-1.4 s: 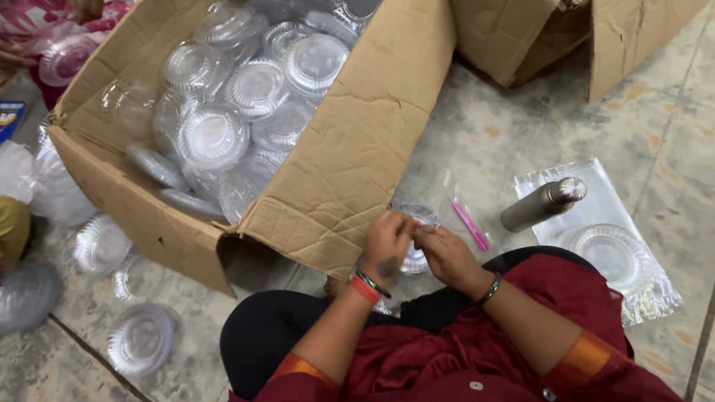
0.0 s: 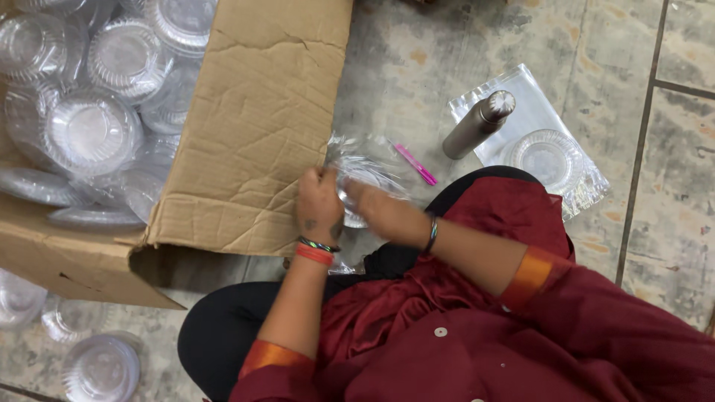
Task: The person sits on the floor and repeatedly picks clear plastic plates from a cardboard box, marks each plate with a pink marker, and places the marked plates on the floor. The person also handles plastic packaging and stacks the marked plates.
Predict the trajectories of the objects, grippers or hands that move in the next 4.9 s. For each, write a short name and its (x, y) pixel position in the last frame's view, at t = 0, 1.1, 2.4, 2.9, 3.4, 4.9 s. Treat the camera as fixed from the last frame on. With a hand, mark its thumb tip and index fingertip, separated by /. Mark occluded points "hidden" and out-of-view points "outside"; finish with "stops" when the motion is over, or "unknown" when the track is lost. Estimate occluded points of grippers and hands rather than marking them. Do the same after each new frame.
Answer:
stack of clear plastic plates: (360, 192) (362, 192) (359, 186) (349, 176) (340, 168) (360, 199)
clear plastic bag: (366, 160) (368, 121) (364, 135) (378, 134) (382, 143) (379, 147)
left hand: (338, 180)/(337, 172) (345, 189)/(321, 182) (352, 184)/(343, 159) unknown
right hand: (360, 203)/(351, 176) (388, 152)/(382, 149) (388, 160)/(384, 140) (392, 158)/(383, 151) (382, 182)/(375, 181) (414, 141)/(410, 143)

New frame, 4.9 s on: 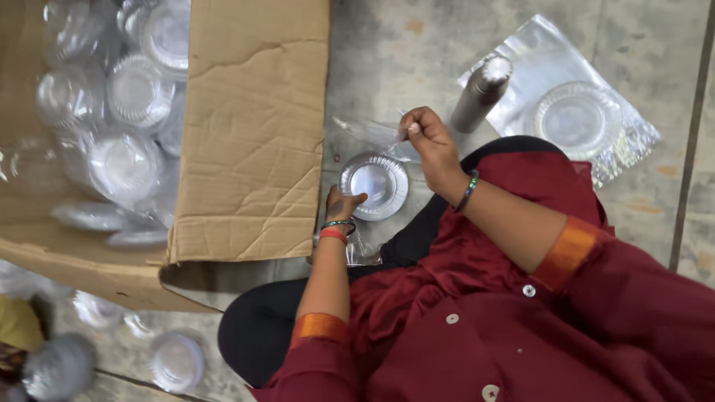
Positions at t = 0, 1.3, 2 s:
stack of clear plastic plates: (373, 186) (369, 205) (383, 192)
clear plastic bag: (374, 136) (386, 159) (393, 168)
left hand: (369, 194)/(345, 183) (356, 202)/(357, 193) (357, 197)/(352, 189)
right hand: (410, 125)/(407, 127) (391, 171)/(387, 165) (369, 190)/(366, 187)

